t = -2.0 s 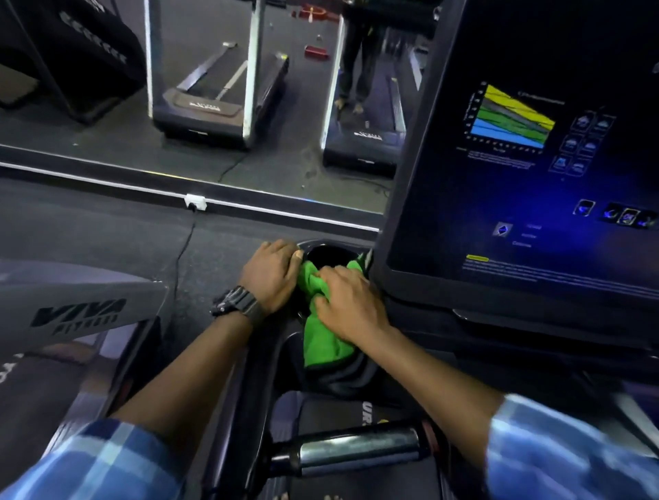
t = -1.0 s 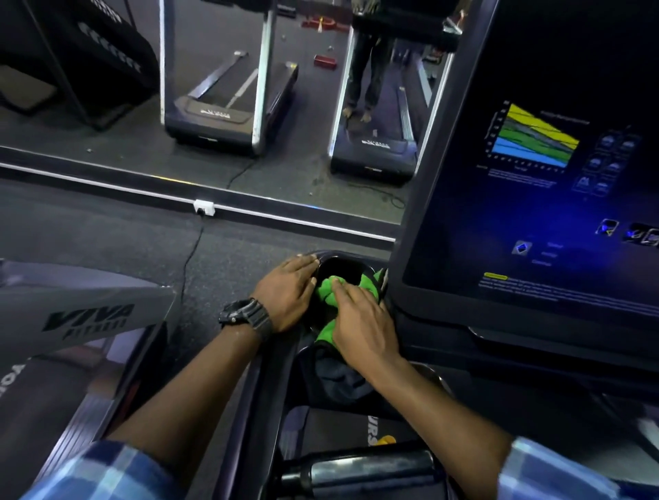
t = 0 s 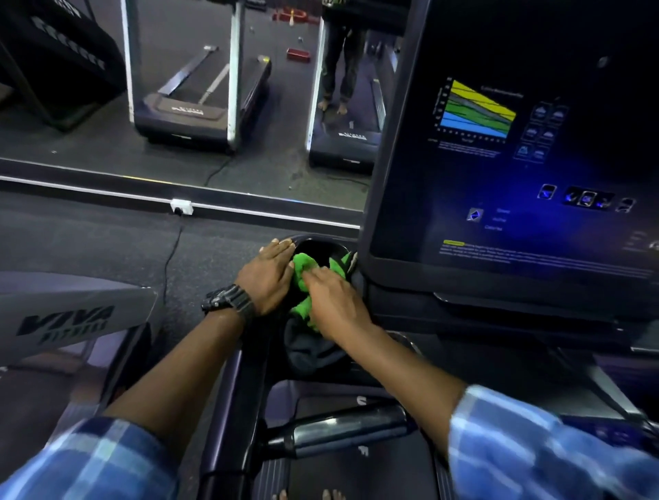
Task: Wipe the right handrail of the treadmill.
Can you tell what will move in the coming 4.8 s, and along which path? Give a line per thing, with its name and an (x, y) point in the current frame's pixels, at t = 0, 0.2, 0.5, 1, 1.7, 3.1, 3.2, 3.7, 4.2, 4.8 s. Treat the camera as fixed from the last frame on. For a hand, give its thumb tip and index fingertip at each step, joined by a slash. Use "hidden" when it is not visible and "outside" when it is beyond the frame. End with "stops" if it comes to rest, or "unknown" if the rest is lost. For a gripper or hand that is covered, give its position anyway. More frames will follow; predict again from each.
green and black rag: (311, 309) (325, 323) (331, 326) (507, 366) (598, 390) outside outside outside (655, 330) (651, 315)
left hand: (292, 264)/(292, 246) (296, 271)/(292, 251) (304, 294)/(289, 273) (510, 395)/(453, 343) (582, 416)/(542, 388) outside/(638, 375) outside/(639, 373) outside/(654, 354) outside/(651, 354) outside
right hand: (319, 297)/(307, 277) (343, 322)/(314, 293) (357, 345)/(326, 322) (535, 384)/(503, 348) (620, 406)/(587, 375) outside outside outside (655, 336)/outside (655, 312)/(651, 299)

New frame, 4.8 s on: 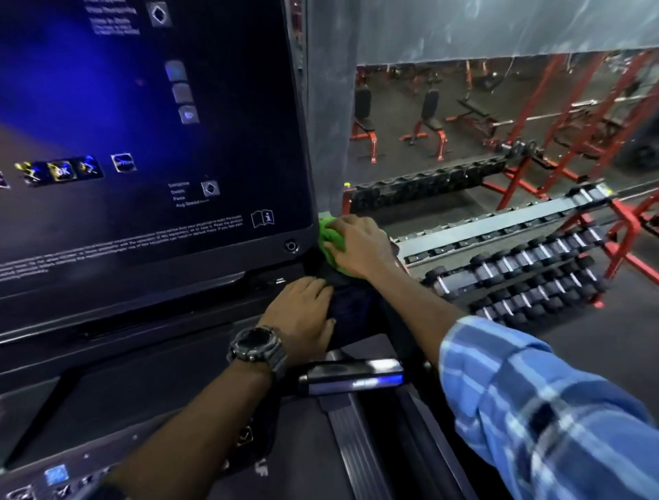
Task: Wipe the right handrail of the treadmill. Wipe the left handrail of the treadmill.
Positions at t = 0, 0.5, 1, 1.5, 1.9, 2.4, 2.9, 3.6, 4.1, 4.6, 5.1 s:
green and black rag: (332, 247) (369, 284) (429, 343) (459, 390) (485, 432) outside outside outside outside outside outside
left hand: (334, 321)/(329, 293) (362, 333)/(353, 306) (390, 380)/(389, 368) (428, 382)/(432, 353) (430, 414)/(463, 376) (464, 478)/(504, 434) outside outside outside/(531, 479) outside outside
right hand: (328, 244)/(331, 231) (373, 304)/(371, 263) (430, 356)/(436, 316) (451, 403)/(477, 360) (483, 440)/(514, 410) outside outside outside outside outside outside

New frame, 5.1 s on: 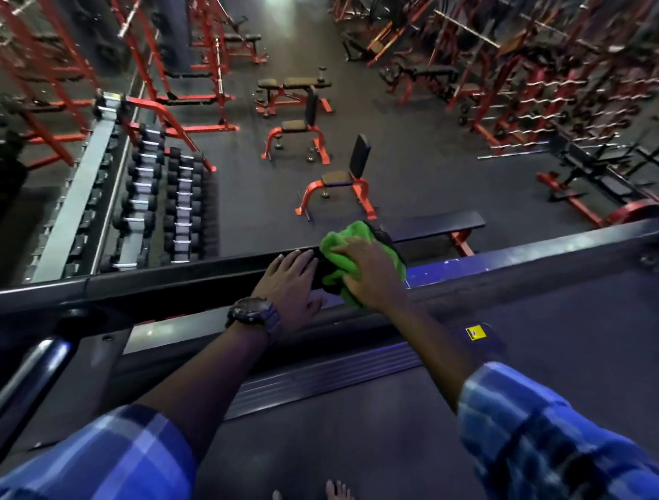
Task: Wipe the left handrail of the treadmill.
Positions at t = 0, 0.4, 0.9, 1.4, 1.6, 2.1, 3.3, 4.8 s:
green and black rag: (352, 260) (264, 271) (242, 275) (184, 279) (202, 283) (187, 293) (314, 280) (393, 250)
left hand: (324, 298)/(316, 255) (251, 295)/(237, 258) (206, 314)/(192, 275) (149, 329)/(129, 287) (116, 339)/(96, 294) (115, 338)/(98, 286) (246, 331)/(229, 274) (392, 277)/(358, 250)
right hand: (349, 275)/(338, 257) (262, 266)/(246, 246) (232, 281)/(217, 260) (188, 313)/(160, 293) (208, 313)/(192, 302) (183, 326)/(195, 319) (302, 309)/(303, 307) (398, 272)/(387, 268)

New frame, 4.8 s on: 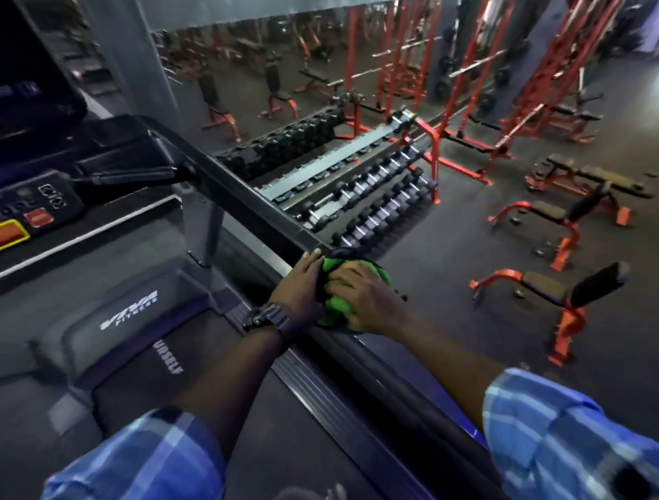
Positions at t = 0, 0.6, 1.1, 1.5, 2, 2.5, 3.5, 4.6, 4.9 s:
green and black rag: (348, 282) (352, 282) (361, 279) (350, 275) (340, 272) (325, 247) (294, 219) (256, 199) (264, 212)
left hand: (323, 300)/(321, 255) (353, 273)/(329, 254) (367, 273)/(333, 254) unknown
right hand: (331, 302)/(327, 289) (350, 284)/(345, 256) (361, 254)/(341, 267) unknown

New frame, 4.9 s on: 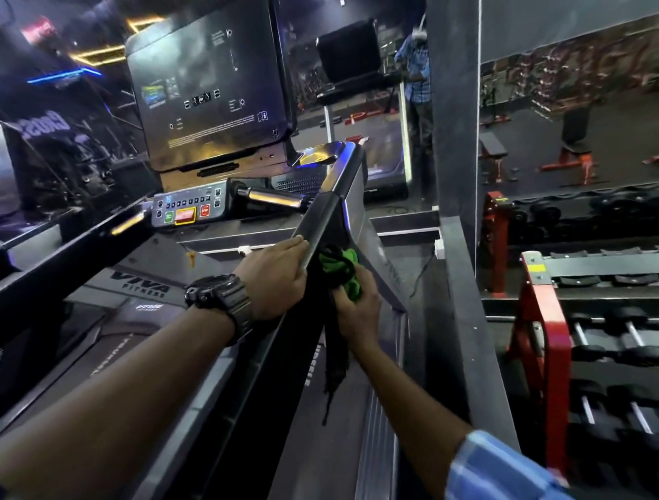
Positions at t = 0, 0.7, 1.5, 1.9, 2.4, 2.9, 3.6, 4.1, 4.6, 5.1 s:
green and black rag: (336, 289) (334, 238) (310, 287) (287, 344) outside outside (300, 333) (288, 368) outside hidden
left hand: (305, 267)/(309, 242) (320, 255)/(315, 239) (271, 316)/(278, 300) (242, 353)/(248, 341) outside outside (243, 380)/(253, 347) (213, 418)/(240, 373) outside unknown
right hand: (333, 288)/(337, 270) (332, 242)/(335, 220) (308, 299)/(310, 268) (282, 352)/(289, 311) outside outside (295, 301)/(304, 304) (292, 337)/(301, 335) outside unknown

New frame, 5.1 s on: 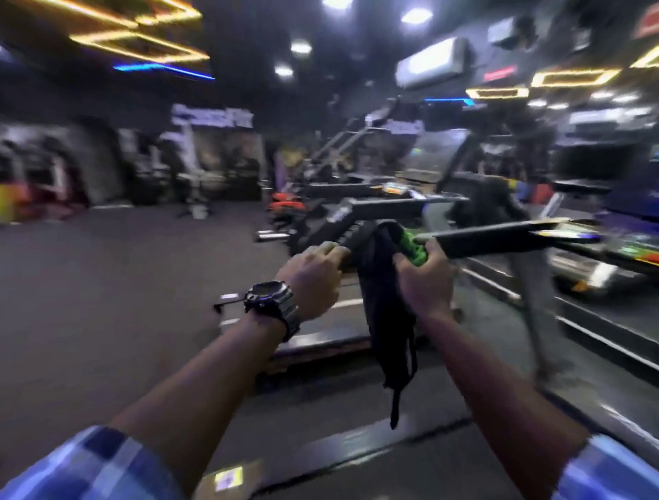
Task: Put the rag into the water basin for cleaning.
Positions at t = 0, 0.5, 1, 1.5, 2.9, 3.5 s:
green and black rag: (387, 283) (60, 338) outside outside outside outside
left hand: (337, 270)/(348, 256) outside unknown
right hand: (394, 254)/(403, 249) (43, 298)/(57, 279) outside outside outside outside

